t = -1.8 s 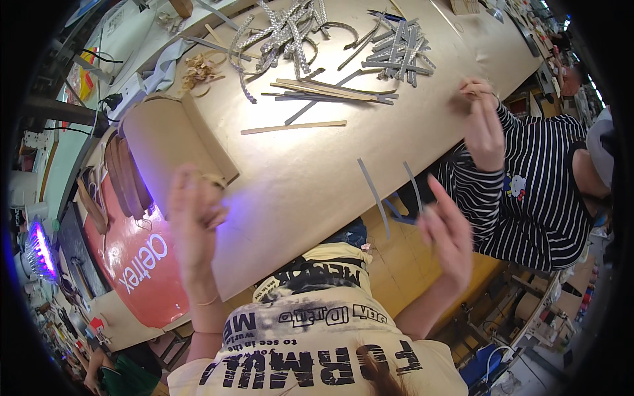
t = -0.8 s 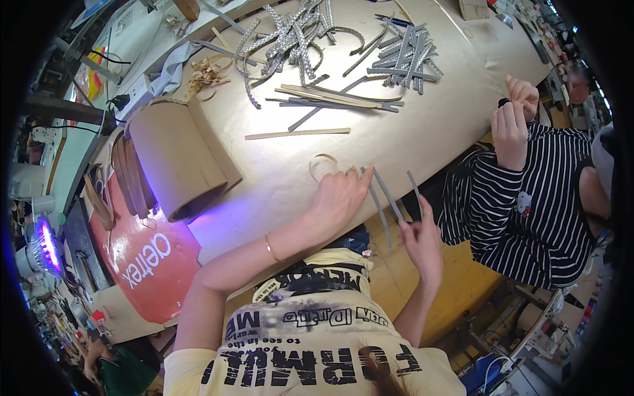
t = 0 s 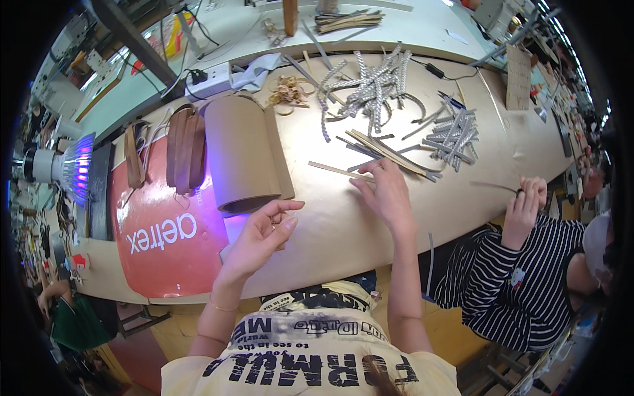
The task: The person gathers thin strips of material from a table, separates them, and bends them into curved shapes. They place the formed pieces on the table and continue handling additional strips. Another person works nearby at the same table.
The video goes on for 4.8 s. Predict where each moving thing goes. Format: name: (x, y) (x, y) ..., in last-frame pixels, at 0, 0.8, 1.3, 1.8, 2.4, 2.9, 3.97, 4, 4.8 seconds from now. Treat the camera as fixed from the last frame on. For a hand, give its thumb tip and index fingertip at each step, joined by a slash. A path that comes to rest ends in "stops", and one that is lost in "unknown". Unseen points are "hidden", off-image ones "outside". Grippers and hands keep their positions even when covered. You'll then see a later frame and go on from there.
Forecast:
gray adhesive strip: (342, 171) (314, 220) (327, 195) (315, 172) (318, 183) (314, 222) (288, 220) (281, 221) (271, 224)
tan backing paper strip: hidden (252, 204) (255, 214) (259, 215) (257, 216) (269, 211) hidden hidden hidden
tan backing paper strip: hidden hidden hidden hidden hidden hidden (318, 243) (320, 250) (233, 229)
left hand: (296, 220)/(302, 207) (298, 230)/(298, 213) (303, 231)/(309, 217) (312, 233)/(318, 218) (315, 233)/(319, 220) (310, 232)/(312, 220) (269, 217)/(273, 211) (249, 214)/(253, 207) (196, 241)/(212, 225)
right hand: (355, 181)/(362, 171) (325, 215)/(328, 210) (321, 236)/(321, 223) (329, 234)/(326, 222) (329, 231)/(329, 223) (322, 236)/(321, 227) (329, 260)/(329, 254) (342, 269)/(339, 264) (298, 221)/(304, 215)

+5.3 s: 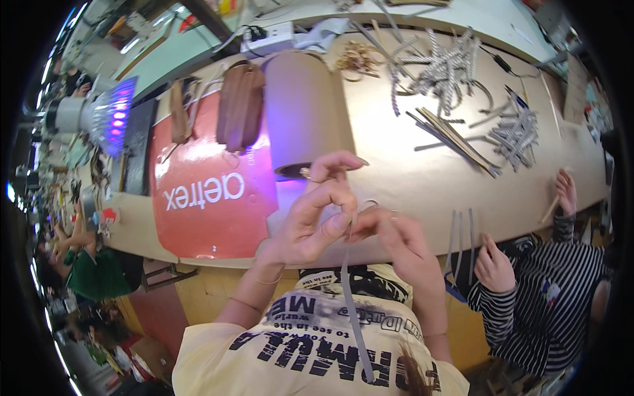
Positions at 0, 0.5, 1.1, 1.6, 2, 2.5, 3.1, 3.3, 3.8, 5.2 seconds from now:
gray adhesive strip: (354, 312) (407, 297) (443, 260) (443, 243) (445, 251) (445, 253) stops
bunch of gray and tan strips: (453, 142) (453, 142) (453, 142) (453, 142) (453, 142) (445, 136) (412, 171) (431, 152) stops
gray adhesive strip: hidden hidden hidden hidden hidden hidden hidden (466, 121) (470, 179) (445, 235)
tan backing paper strip: (307, 174) (330, 170) (395, 185) (403, 196) (392, 191) (339, 208) (354, 196) (364, 173) (381, 132) hidden
left hand: (349, 222)/(350, 215) (373, 226)/(370, 218) (421, 226)/(444, 216) (417, 227)/(442, 210) (416, 223)/(441, 205) (358, 203)/(366, 192) (381, 193)/(391, 178) (403, 200)/(408, 192) (436, 168)/(437, 161) (361, 189)/(361, 185)
right hand: (370, 228)/(355, 224) (383, 247)/(371, 250) (445, 223)/(438, 228) (445, 245)/(450, 240) (447, 286)/(452, 287) (418, 156)/(420, 151) (431, 160)/(432, 130) (463, 122)/(473, 95) (473, 183)/(476, 166) (443, 230)/(451, 224)

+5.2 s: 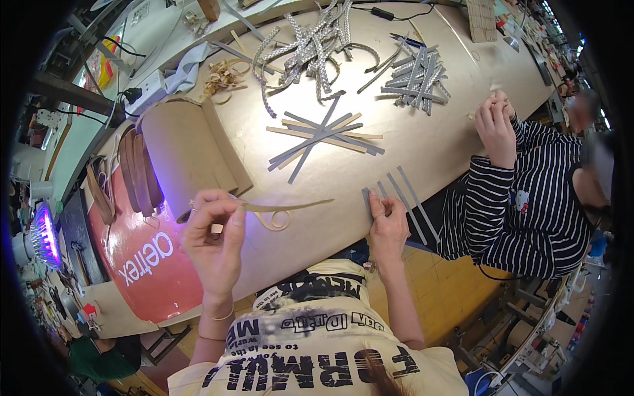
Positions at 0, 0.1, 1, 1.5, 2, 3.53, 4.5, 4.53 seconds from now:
gray adhesive strip: hidden hidden hidden hidden hidden (254, 185) (272, 183) (272, 183)
tan backing paper strip: (285, 207) (287, 209) (304, 220) (277, 220) (280, 221) (265, 245) (270, 239) (270, 238)
left hand: (242, 212)/(241, 208) (244, 212)/(243, 208) (276, 226)/(278, 215) (236, 221)/(237, 213) (248, 218)/(249, 212) (270, 221)/(264, 209) stops
right hand: (371, 204)/(377, 194) (371, 205)/(378, 196) (329, 224)/(327, 207) (337, 217)/(361, 181) (365, 209)/(397, 188) (282, 222)/(275, 216) (282, 218)/(283, 214) (283, 218)/(283, 213)

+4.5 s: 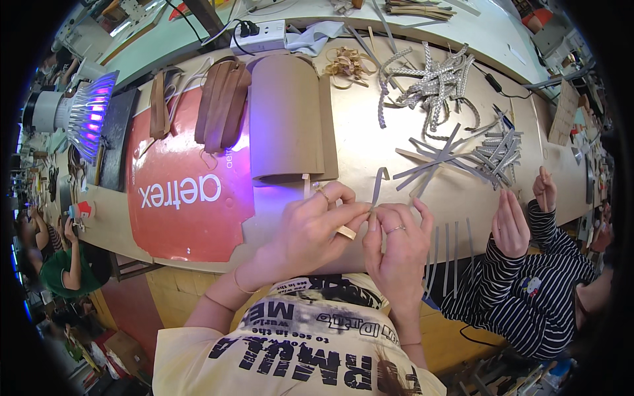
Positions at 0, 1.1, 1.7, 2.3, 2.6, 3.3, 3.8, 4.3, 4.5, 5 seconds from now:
gray adhesive strip: (377, 186) hidden (387, 284) (455, 255) (456, 237) (471, 251) hidden hidden hidden hidden
gray adhesive strip: hidden (435, 161) (435, 161) (435, 161) (435, 161) (435, 161) (434, 157) (416, 199) (406, 195) (400, 199)
tan backing paper strip: (347, 233) (344, 203) stops
tan backing paper strip: hidden (227, 167) (356, 198) (397, 177) (428, 172) (437, 172) hidden hidden hidden hidden
left hand: (357, 220)/(364, 207) (222, 162)/(227, 163) (341, 284)/(373, 289) (413, 226)/(445, 221) (435, 220)/(461, 219) (449, 230)/(460, 218) (358, 246)/(362, 231) (392, 197)/(397, 175) (380, 196)/(387, 188) (382, 202)/(386, 188)
right hand: (370, 221)/(373, 217) (359, 224)/(364, 224) (410, 282)/(432, 267) (458, 250)/(447, 253) (461, 229)/(454, 235) (473, 288)/(472, 300) (431, 142)/(444, 142) (411, 206)/(425, 185) (407, 204)/(420, 182) (395, 217)/(404, 205)

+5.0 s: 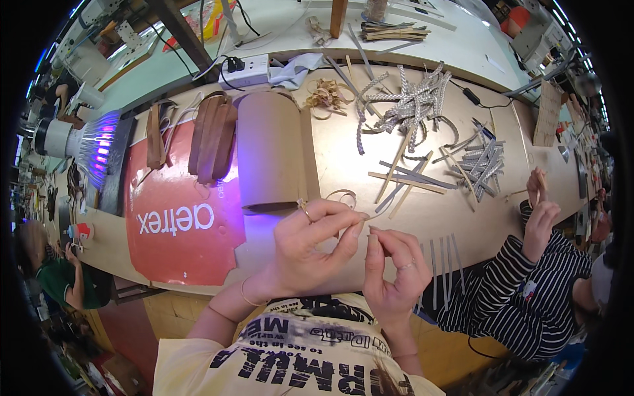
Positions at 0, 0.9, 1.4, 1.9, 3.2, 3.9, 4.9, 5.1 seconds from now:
gray adhesive strip: (368, 224) (370, 194) (363, 192) (360, 201) (416, 303) (454, 269) (400, 296) (397, 290)
tan backing paper strip: hidden hidden hidden hidden (277, 243) (312, 245) stops
left hand: (355, 228)/(358, 215) (358, 239)/(363, 226) (353, 236)/(359, 226) (348, 228)/(351, 222) (335, 292)/(356, 306) (407, 240)/(431, 236) (371, 262)/(396, 254) (374, 267)/(399, 258)
right hand: (370, 240)/(377, 229) (370, 240)/(372, 232) (366, 239)/(369, 231) (364, 237)/(366, 232) (396, 308)/(400, 289) (442, 261)/(430, 269) (374, 336)/(384, 346) (417, 305)/(425, 314)

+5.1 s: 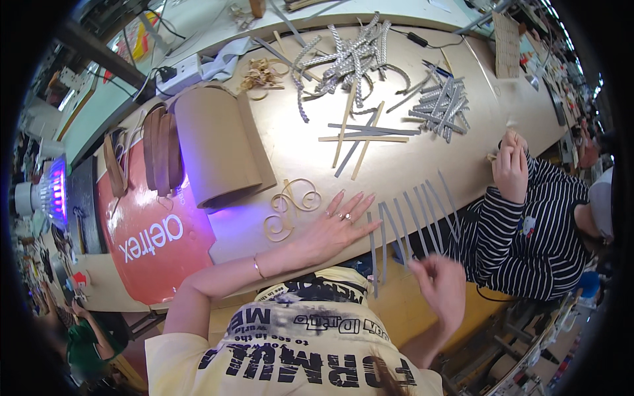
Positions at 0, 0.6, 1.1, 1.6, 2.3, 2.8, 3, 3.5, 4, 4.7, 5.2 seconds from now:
gray adhesive strip: (373, 253) (340, 280) stops
gray adhesive strip: (344, 126) (341, 138) (302, 199) (245, 179) (279, 175) (280, 177) (281, 176) (318, 206) (305, 213) (465, 317) (362, 248)
left hand: (351, 233)/(375, 218) (295, 201)/(299, 180) (287, 172)/(292, 147) (307, 208)/(319, 177) (312, 212)/(320, 195) (311, 216)/(321, 198) (312, 217)/(322, 199) (314, 212)/(316, 200) (301, 201)/(314, 206) (234, 213)/(240, 208) (327, 246)/(347, 232)
right hand: (406, 264)/(418, 271) (340, 161)/(343, 151) (344, 217)/(343, 209) (341, 218)/(334, 215) (337, 205)/(333, 200) (338, 207)/(333, 205) (339, 208)/(335, 207) (331, 213)/(329, 208) (315, 226)/(315, 203) (510, 329)/(516, 328) (363, 239)/(383, 213)

